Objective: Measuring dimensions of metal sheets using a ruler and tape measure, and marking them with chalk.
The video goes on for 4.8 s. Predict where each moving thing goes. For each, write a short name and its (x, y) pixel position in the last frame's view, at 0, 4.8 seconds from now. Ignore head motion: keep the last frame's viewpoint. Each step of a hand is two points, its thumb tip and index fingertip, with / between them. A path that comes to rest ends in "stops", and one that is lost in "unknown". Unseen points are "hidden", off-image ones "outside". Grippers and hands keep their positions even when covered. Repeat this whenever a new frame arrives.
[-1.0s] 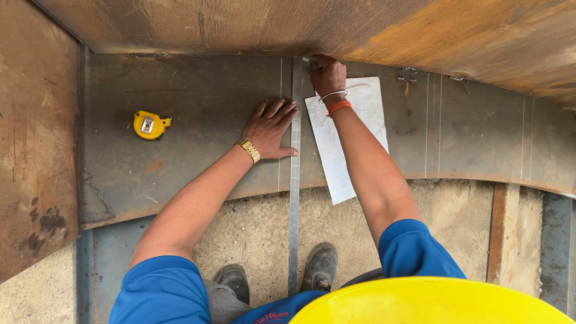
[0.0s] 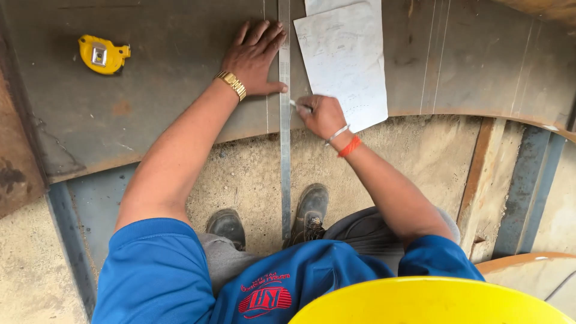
long steel ruler: (284, 112) (254, 152)
left hand: (285, 91)/(281, 32) outside
right hand: (298, 107)/(297, 103) (310, 236)/(315, 231)

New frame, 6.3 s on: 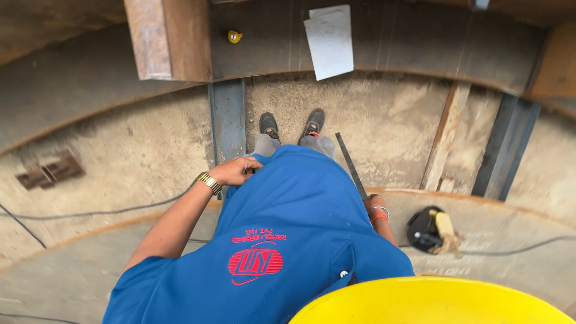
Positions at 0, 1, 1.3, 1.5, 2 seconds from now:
long steel ruler: (353, 171) (311, 134) (296, 128) (271, 111) (262, 107)
left hand: (257, 178)/(266, 170) (200, 197)/(202, 190) (206, 176)/(206, 170) (196, 175)/(195, 171) (183, 183)/(185, 180)
right hand: (361, 200)/(367, 200) (336, 153)/(340, 151) (318, 143)/(322, 140) (296, 134)/(301, 130) (277, 129)/(281, 126)

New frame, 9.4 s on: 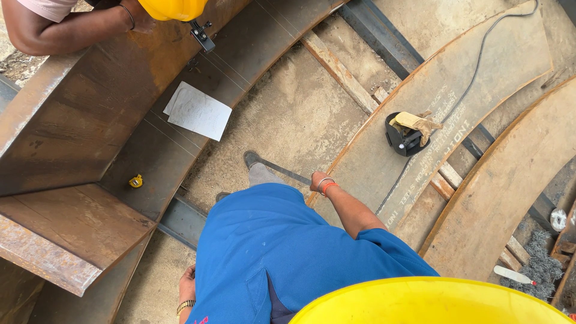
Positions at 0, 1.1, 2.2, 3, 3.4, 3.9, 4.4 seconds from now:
long steel ruler: (286, 172) (286, 174) (287, 172) (303, 162) (283, 148) (257, 138) (232, 165)
left hand: (205, 269)/(201, 263) (205, 271)/(202, 265) (206, 268)/(203, 264) (226, 255)/(221, 251) (249, 261)/(245, 261) (274, 256)/(270, 256) (278, 238)/(275, 239)
right hand: (312, 189)/(314, 183) (311, 190)/(314, 185) (310, 189)/(314, 182) (326, 173)/(330, 169) (311, 151)/(313, 142) (286, 128)/(287, 121) (252, 133)/(250, 126)

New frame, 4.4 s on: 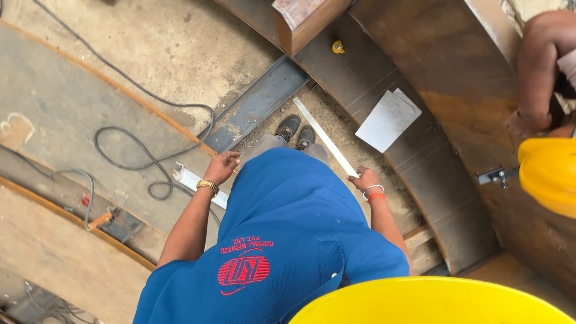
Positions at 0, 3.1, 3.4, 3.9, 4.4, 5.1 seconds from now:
long steel ruler: (328, 140) (298, 92) (291, 94) (298, 83) outside outside
yellow tape measure: (337, 48) hidden hidden outside outside outside
left hand: (240, 161)/(239, 155) (217, 40)/(214, 45) (162, 56)/(161, 57) (121, 4)/(123, 8) outside outside
right hand: (348, 178)/(355, 177) (295, 119)/(298, 120) (292, 122)/(296, 124) (298, 106)/(304, 108) outside/(241, 2) outside

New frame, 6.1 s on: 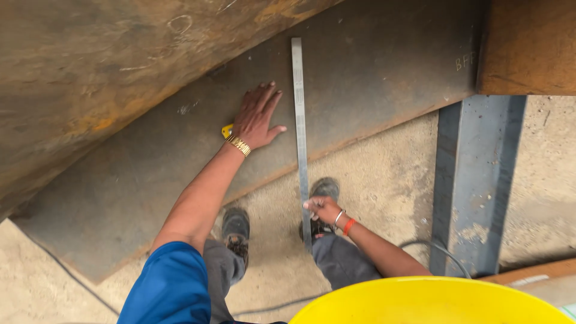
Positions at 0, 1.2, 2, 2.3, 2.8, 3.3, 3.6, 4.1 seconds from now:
long steel ruler: (301, 144) (293, 149) (299, 148) (302, 151) (300, 160) stops
left hand: (284, 129)/(278, 91) (290, 120)/(287, 67) (299, 128)/(300, 78) (301, 129)/(298, 78) (299, 132)/(296, 82) stops
right hand: (306, 203)/(306, 206) (294, 201)/(296, 205) (298, 191)/(296, 191) (305, 185)/(303, 186) (303, 189)/(301, 189) stops

